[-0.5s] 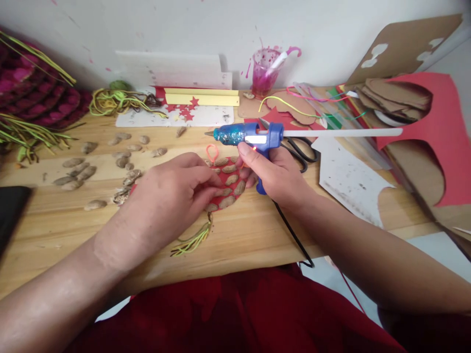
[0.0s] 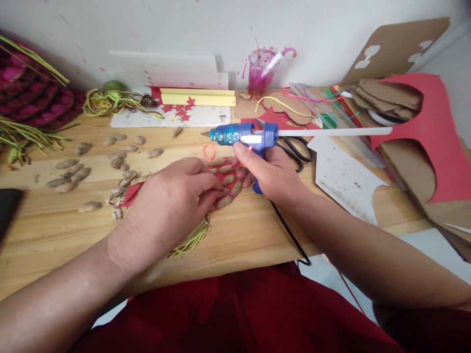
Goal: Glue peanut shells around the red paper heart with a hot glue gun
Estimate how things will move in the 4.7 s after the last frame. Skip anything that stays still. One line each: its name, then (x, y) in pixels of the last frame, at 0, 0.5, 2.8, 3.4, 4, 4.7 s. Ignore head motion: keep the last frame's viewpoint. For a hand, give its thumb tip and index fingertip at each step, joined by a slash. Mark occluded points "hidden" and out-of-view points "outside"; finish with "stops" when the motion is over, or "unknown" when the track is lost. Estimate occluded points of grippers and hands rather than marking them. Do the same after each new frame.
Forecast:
blue hot glue gun: (255, 138) (254, 138) (252, 138) (254, 137) (272, 122) (260, 125)
right hand: (233, 142)/(236, 167) (233, 142)/(235, 166) (231, 142)/(234, 167) (231, 140)/(235, 167) (253, 116)/(248, 148) (245, 129)/(249, 151)

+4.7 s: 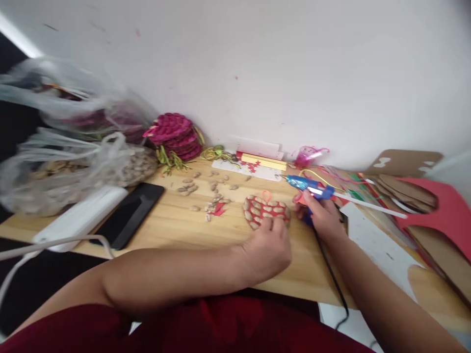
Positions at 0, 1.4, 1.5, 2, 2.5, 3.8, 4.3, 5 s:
blue hot glue gun: (313, 190) (317, 190) (317, 192) (316, 190) (317, 189) (314, 190) (318, 190) (348, 222)
left hand: (284, 238)/(280, 233) (276, 231)/(276, 233) (276, 231)/(276, 233) (275, 229)/(274, 232) (273, 217)/(279, 216) (267, 226)/(278, 229) (270, 225)/(275, 231) (279, 228)/(279, 238)
right hand: (306, 191)/(300, 203) (307, 191)/(298, 203) (307, 190)/(297, 202) (307, 190)/(296, 202) (305, 185)/(297, 201) (306, 188)/(297, 202) (310, 188)/(297, 201) (352, 220)/(318, 227)

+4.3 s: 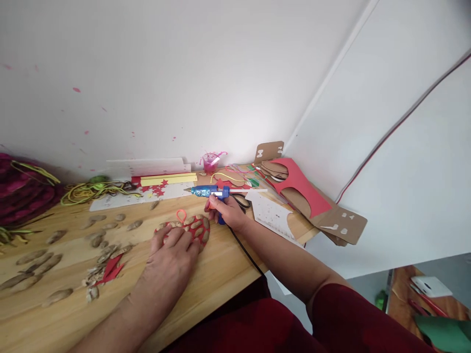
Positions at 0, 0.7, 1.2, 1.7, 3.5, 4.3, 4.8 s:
blue hot glue gun: (217, 192) (240, 211) (236, 212) (223, 206) (204, 205) stops
left hand: (187, 246)/(197, 247) (193, 246)/(199, 254) (193, 248)/(200, 249) (199, 248)/(204, 239) (210, 245)/(210, 252) stops
right hand: (208, 194)/(207, 208) (239, 209)/(226, 224) (235, 209)/(222, 226) (225, 202)/(216, 215) (312, 206)/(305, 206) (297, 203)/(291, 203) (293, 200)/(288, 200)

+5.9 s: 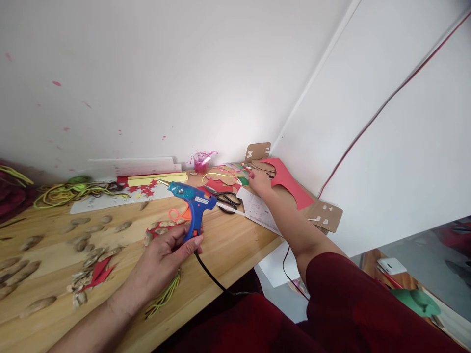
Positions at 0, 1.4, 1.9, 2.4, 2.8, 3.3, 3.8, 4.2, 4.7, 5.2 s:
blue hot glue gun: (197, 201) (197, 200) (198, 201) (200, 204) (203, 206) (199, 202) (210, 211) (248, 203) (240, 205) (239, 205)
left hand: (202, 238)/(201, 242) (201, 239)/(201, 238) (202, 241)/(202, 244) (207, 241)/(204, 249) (209, 243)/(207, 248) (207, 241)/(207, 242) (211, 255)/(209, 254) (174, 224)/(179, 223) (182, 239)/(184, 239) (192, 257)/(189, 245)

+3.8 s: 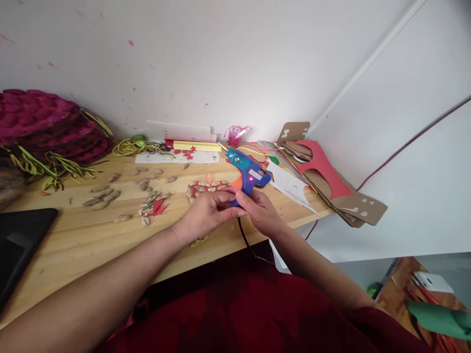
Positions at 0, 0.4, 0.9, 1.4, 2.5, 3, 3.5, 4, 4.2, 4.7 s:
blue hot glue gun: (249, 174) (285, 174) (273, 178) (272, 178) (277, 183) (314, 174) (301, 181) (306, 182) (296, 182) (292, 180)
left hand: (246, 211)/(242, 212) (213, 183)/(216, 184) (218, 197)/(218, 199) (224, 214)/(221, 206) (218, 209)/(221, 210) (216, 208)/(221, 210) (222, 210)/(219, 209) stops
right hand: (238, 191)/(226, 195) (272, 182)/(267, 192) (264, 187)/(262, 199) (263, 187)/(261, 200) (270, 196)/(272, 202) (309, 185)/(309, 190) (305, 190)/(303, 191) (303, 192)/(303, 188) (298, 188)/(295, 187) (292, 184)/(289, 181)

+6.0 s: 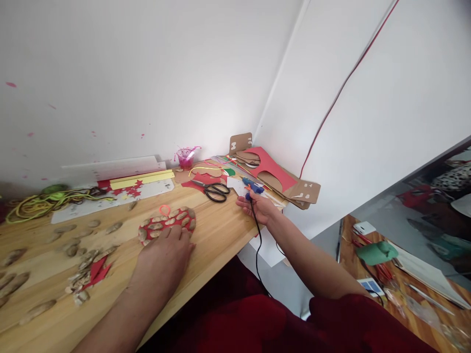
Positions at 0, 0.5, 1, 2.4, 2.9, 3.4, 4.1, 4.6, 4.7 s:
left hand: (187, 241)/(183, 241) (187, 243)/(184, 241) (185, 239)/(190, 231) unknown
right hand: (249, 192)/(245, 194) (247, 196)/(252, 207) (243, 202)/(254, 207) unknown

